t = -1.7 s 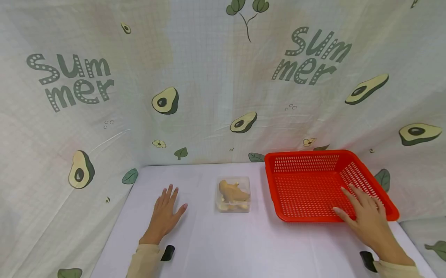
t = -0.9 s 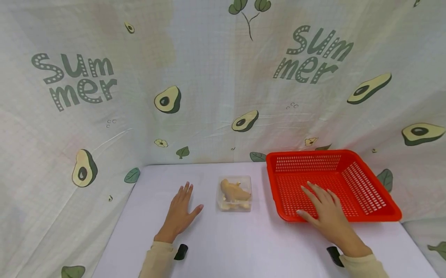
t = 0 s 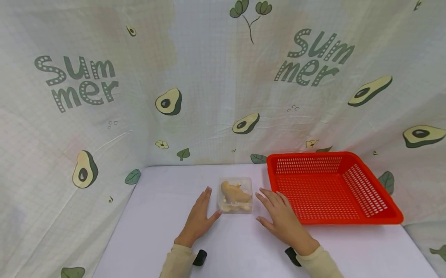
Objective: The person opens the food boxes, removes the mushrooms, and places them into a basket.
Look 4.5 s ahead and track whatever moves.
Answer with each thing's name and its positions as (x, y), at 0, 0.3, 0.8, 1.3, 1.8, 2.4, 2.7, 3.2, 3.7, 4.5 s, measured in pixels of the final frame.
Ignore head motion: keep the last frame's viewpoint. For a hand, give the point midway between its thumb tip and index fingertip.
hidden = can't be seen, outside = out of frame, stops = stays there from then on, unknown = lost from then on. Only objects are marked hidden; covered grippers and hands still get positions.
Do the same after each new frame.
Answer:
left hand: (216, 202) (220, 202) (224, 203) (224, 203) (225, 202) (226, 202) (226, 203) (226, 203) (226, 203) (221, 199)
right hand: (258, 210) (247, 211) (239, 208) (237, 205) (236, 204) (234, 205) (233, 205) (233, 206) (235, 201) (238, 187)

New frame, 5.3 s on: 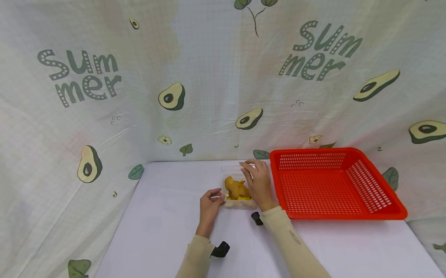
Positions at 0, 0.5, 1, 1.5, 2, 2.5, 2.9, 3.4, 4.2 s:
right hand: (242, 167) (244, 160) (246, 162) (247, 165) (244, 183) (236, 190) (233, 192) (233, 191) (237, 193)

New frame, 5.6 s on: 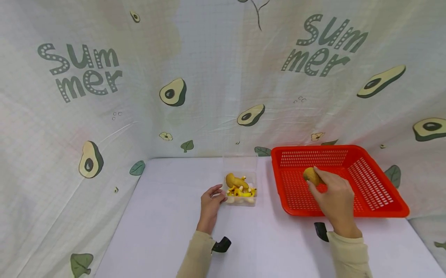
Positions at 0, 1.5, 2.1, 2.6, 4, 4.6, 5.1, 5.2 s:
large tan mushroom: (313, 177) (328, 184) stops
small yellow chanterelle mushroom: (244, 194) (244, 194) (241, 193) (240, 193) (246, 182) (285, 180) (303, 204) (303, 204)
right hand: (316, 178) (253, 192) (242, 193) (239, 196) (249, 183) (291, 177) (300, 178) (292, 180)

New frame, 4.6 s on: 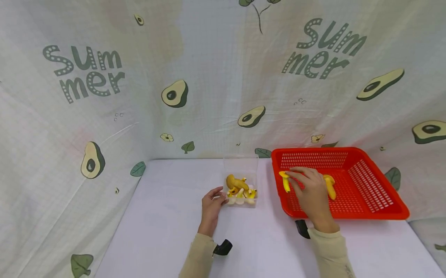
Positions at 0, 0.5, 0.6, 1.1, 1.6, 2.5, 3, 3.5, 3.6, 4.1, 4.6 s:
small yellow chanterelle mushroom: (286, 181) (302, 204) stops
right hand: (291, 178) (300, 179) (293, 182) (254, 192) (237, 193) (233, 196) (233, 191) (234, 184) (234, 184) (232, 181) (234, 174)

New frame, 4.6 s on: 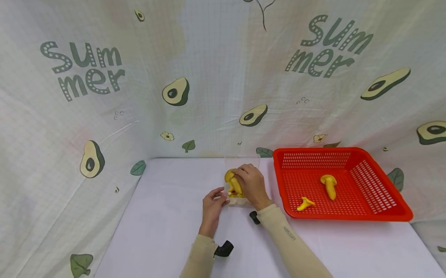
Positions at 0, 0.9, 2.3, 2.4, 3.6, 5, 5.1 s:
large tan mushroom: (234, 181) (252, 184) (288, 180) stops
right hand: (235, 174) (254, 178) (318, 176) (311, 177) (249, 195) (247, 183) (248, 182)

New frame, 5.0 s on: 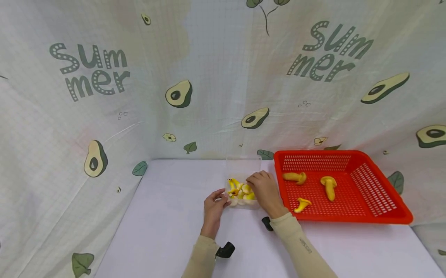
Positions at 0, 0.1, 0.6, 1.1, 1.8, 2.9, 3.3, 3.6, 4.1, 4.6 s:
small yellow chanterelle mushroom: (247, 188) (249, 189) (256, 186) (281, 183) (297, 186) stops
right hand: (249, 184) (250, 183) (260, 179) (291, 174) (287, 180) (235, 193) stops

